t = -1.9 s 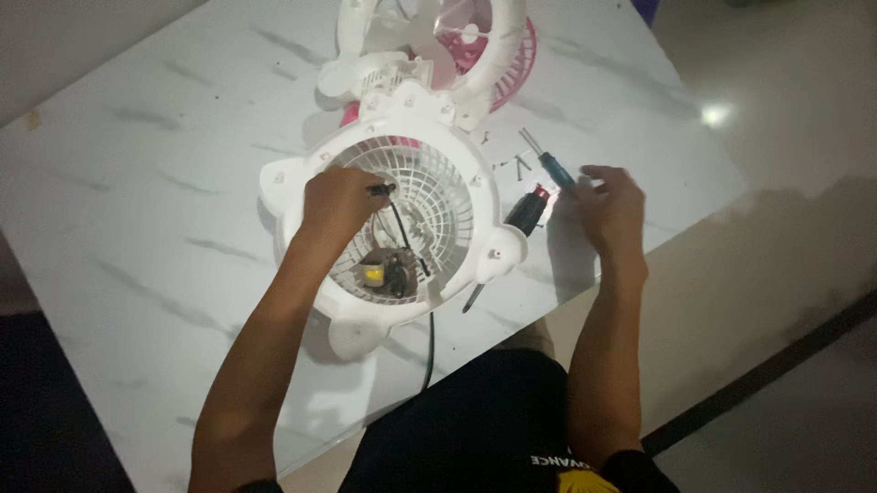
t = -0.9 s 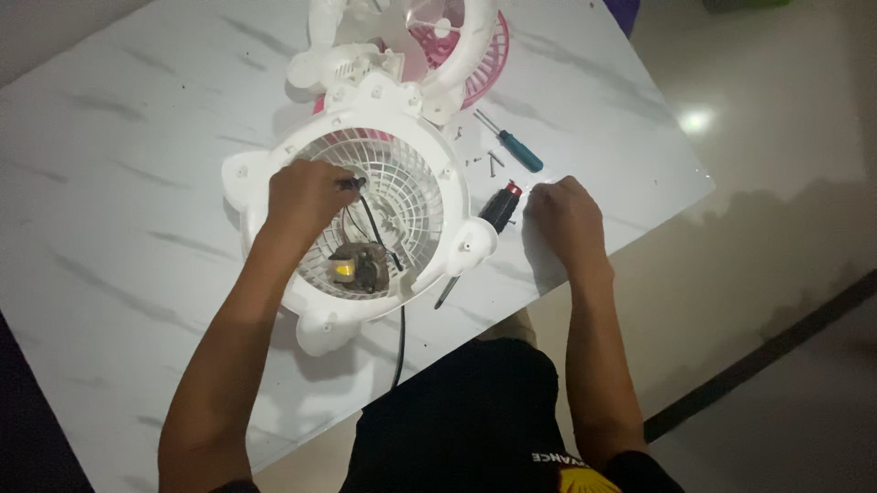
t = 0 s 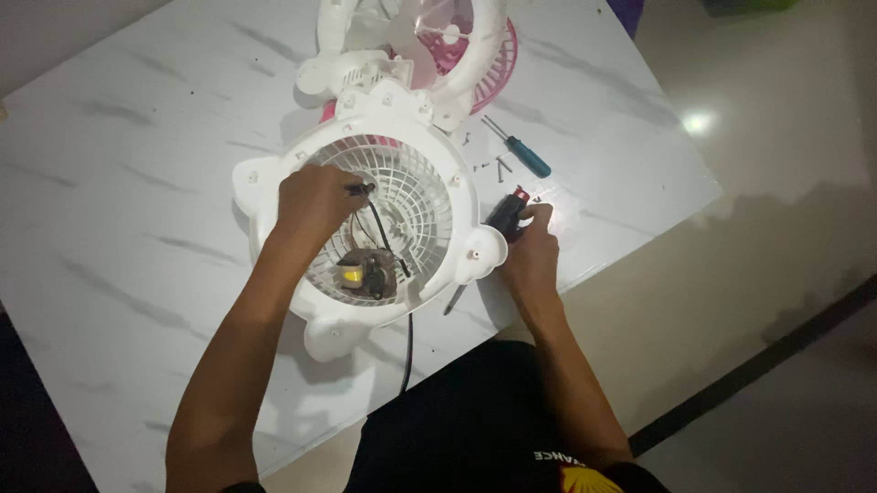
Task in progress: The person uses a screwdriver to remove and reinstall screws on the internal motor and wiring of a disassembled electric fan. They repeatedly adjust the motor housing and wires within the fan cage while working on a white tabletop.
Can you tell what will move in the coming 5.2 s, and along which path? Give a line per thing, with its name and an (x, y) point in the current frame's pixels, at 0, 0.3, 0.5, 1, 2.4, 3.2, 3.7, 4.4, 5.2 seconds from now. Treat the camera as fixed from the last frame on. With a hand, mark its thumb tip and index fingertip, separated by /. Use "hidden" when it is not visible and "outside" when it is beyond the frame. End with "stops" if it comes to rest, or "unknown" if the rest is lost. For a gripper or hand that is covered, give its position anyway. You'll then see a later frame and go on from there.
red and black screwdriver: (502, 222) (587, 216) (611, 201) (556, 193) stops
right hand: (484, 230)/(523, 213) (587, 200)/(624, 179) (618, 181)/(654, 166) (564, 177)/(606, 159) (522, 269)/(521, 263) (512, 274)/(523, 275) (507, 275)/(520, 279) (507, 276)/(521, 278) (531, 282)/(532, 260)

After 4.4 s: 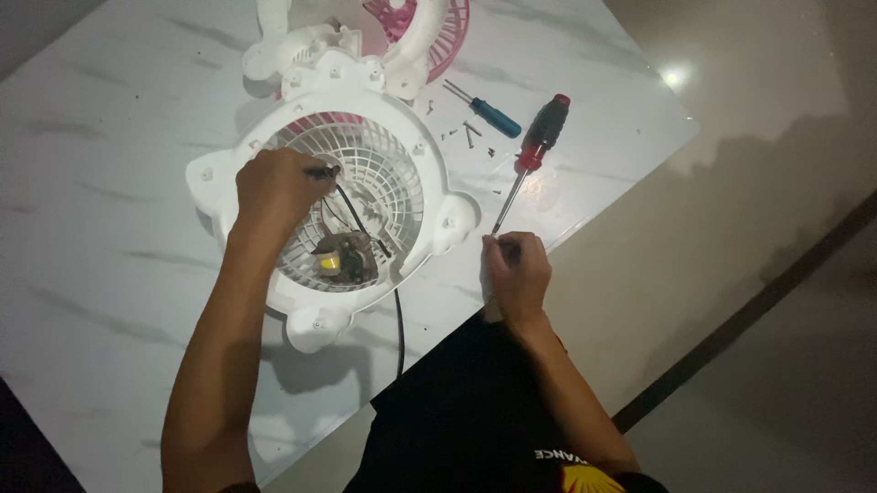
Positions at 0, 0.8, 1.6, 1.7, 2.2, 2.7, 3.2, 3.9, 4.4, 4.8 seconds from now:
red and black screwdriver: (532, 153) (532, 153) (534, 160) (535, 159) (536, 160) (535, 159) (560, 156) hidden hidden (472, 211)
small dark screw: (491, 237) (501, 235) (483, 227) hidden hidden hidden hidden (442, 181) (455, 193) (453, 203)
left hand: (331, 189)/(327, 169) (330, 188)/(328, 170) (328, 188)/(325, 169) (329, 188)/(325, 171) (328, 190)/(324, 174) (330, 188)/(326, 168) (330, 189)/(326, 168) (433, 201)/(434, 176) (447, 204)/(449, 192) (445, 200)/(450, 199)
right hand: (490, 239)/(504, 239) (514, 242)/(513, 220) (497, 241)/(486, 223) (489, 240)/(487, 225) (493, 241)/(480, 233) (497, 231)/(479, 218) (554, 105)/(548, 111) (451, 184)/(447, 180) (460, 203)/(460, 194) (459, 213)/(465, 189)

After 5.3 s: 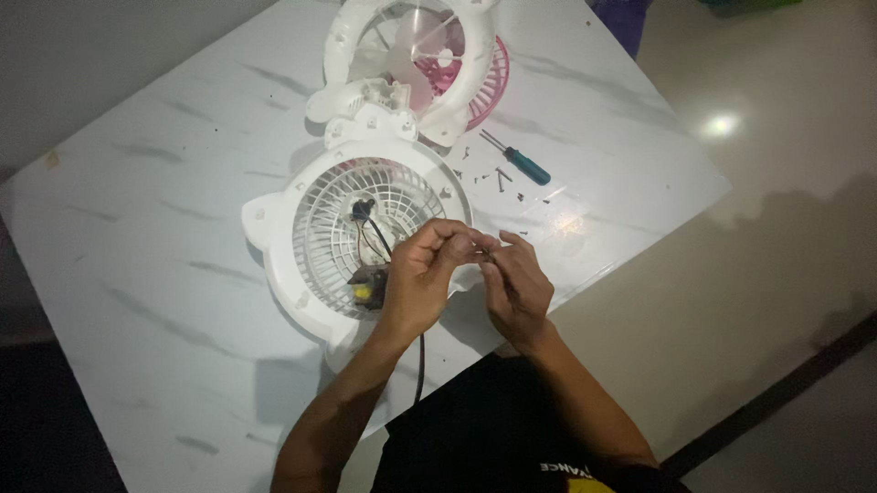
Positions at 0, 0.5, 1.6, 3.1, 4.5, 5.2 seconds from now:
red and black screwdriver: (499, 267) (497, 271) (487, 255) (484, 195) (465, 156) (439, 182)
small dark screw: (477, 248) (472, 245) (452, 194) (398, 145) (369, 203) (351, 211)
left hand: (464, 237)/(478, 238) (459, 236)/(474, 235) (456, 218)/(459, 206) (326, 169)/(322, 137) (372, 233)/(363, 218) (369, 240)/(351, 229)
right hand: (484, 261)/(487, 249) (479, 259)/(480, 243) (477, 296)/(477, 239) (527, 215)/(508, 190) (490, 148)/(511, 112) (457, 188)/(489, 148)

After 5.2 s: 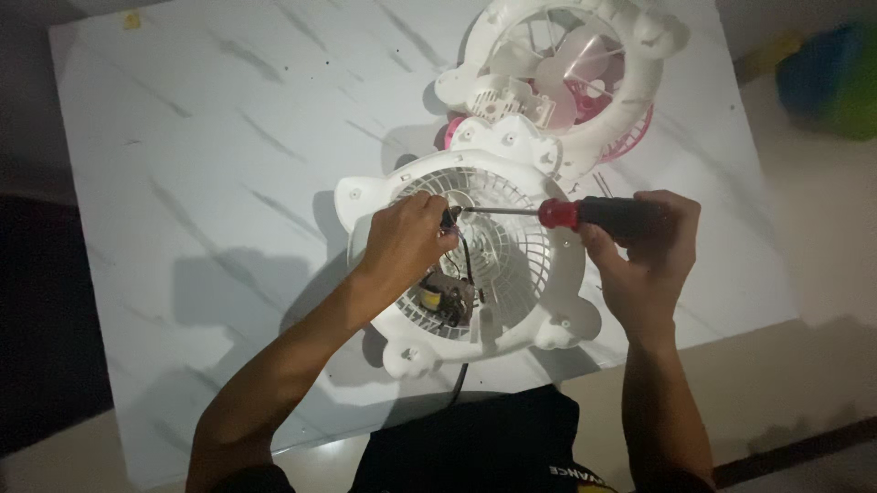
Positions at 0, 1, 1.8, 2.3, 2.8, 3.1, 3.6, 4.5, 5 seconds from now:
red and black screwdriver: (567, 214) (559, 220) (451, 189) (460, 172) (463, 184) (465, 191) (459, 194) (606, 242) (727, 286)
left hand: (452, 237)/(438, 219) (455, 237)/(441, 217) (451, 226)/(444, 210) (451, 220)/(444, 213) (449, 215)/(441, 205) (451, 219)/(438, 213) (453, 210)/(454, 204) (449, 231)/(443, 193) (625, 368)/(618, 362)
right hand: (585, 228)/(638, 202) (572, 237)/(623, 204) (444, 222)/(435, 148) (452, 202)/(454, 128) (444, 209)/(446, 142) (443, 213)/(436, 145) (432, 216)/(437, 155) (655, 244)/(721, 227) (827, 315)/(833, 295)

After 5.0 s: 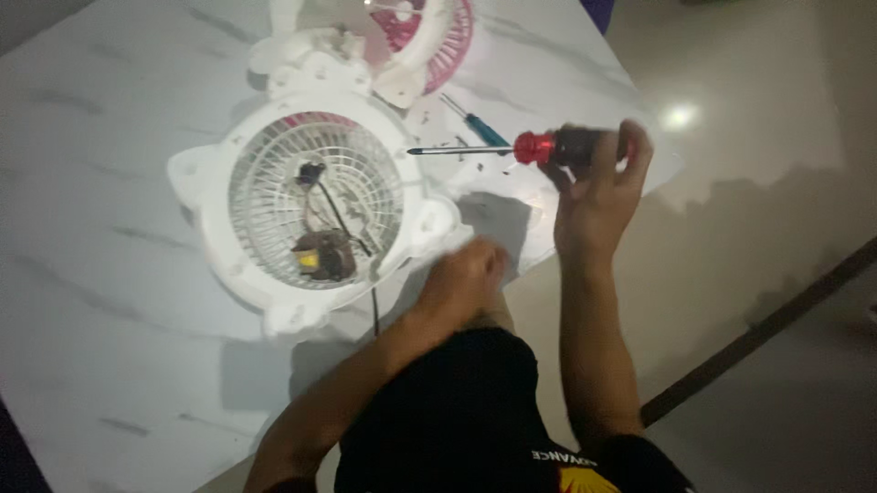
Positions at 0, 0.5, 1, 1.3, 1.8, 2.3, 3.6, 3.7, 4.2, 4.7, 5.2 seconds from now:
red and black screwdriver: (537, 148) (591, 182) (535, 158) (439, 157) (369, 150) (371, 147) (340, 138) (344, 139) (377, 123) (372, 123) (357, 130)
small dark screw: hidden hidden hidden (295, 211) (230, 206) (233, 204) (221, 198) (209, 203) (279, 163) (277, 172) (280, 183)
left hand: (502, 262)/(497, 260) (504, 186)/(504, 177) (506, 299)/(506, 289) (290, 226)/(289, 216) (223, 212)/(217, 203) (232, 215)/(223, 207) (226, 207)/(213, 191) (231, 204)/(217, 187) (271, 229)/(249, 200) (324, 241)/(280, 207) (346, 246)/(312, 223)
right hand: (610, 136)/(623, 120) (660, 189)/(664, 175) (609, 145)/(619, 125) (513, 121)/(518, 100) (426, 109)/(445, 91) (430, 100)/(448, 87) (371, 114)/(401, 58) (377, 114)/(405, 69) (411, 95)/(442, 62) (405, 98)/(438, 58) (379, 111)/(410, 64)

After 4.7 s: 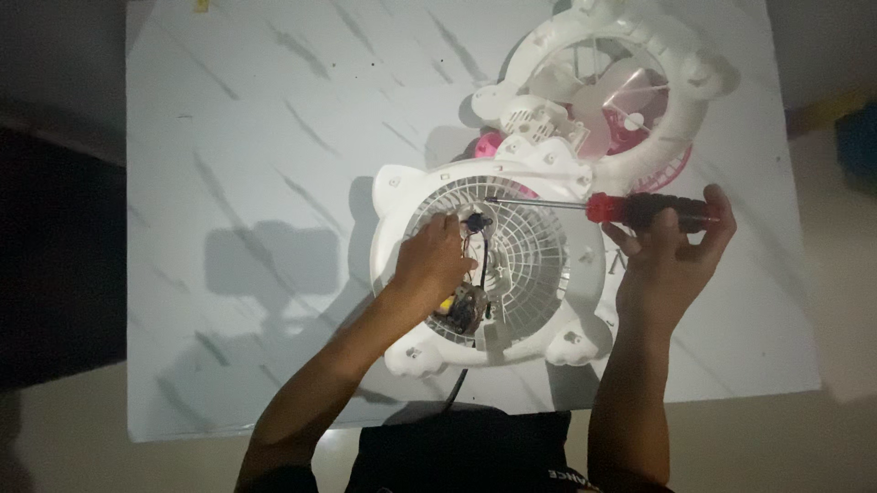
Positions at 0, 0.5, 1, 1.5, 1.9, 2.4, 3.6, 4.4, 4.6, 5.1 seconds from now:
red and black screwdriver: (606, 208) (588, 207) (577, 201) (584, 201) (577, 200) (572, 200) (533, 203) (500, 194) (499, 186) (462, 186)
small dark screw: (488, 200) (486, 211) (479, 208) (488, 205) (484, 204) (480, 204) (463, 207) (461, 202) hidden hidden
left hand: (476, 268)/(452, 217) (504, 290)/(475, 247) (508, 305)/(489, 236) (499, 298)/(486, 252) (485, 287)/(483, 251) (494, 294)/(488, 244) (494, 286)/(488, 235) (500, 303)/(490, 245) (512, 290)/(492, 226) (455, 213)/(456, 195)
right hand: (665, 213)/(710, 189) (631, 209)/(681, 181) (617, 198)/(671, 171) (623, 202)/(676, 174) (615, 197)/(672, 174) (604, 193)/(667, 177) (547, 220)/(589, 168) (492, 221)/(518, 170) (467, 210)/(502, 151) (448, 202)/(436, 148)

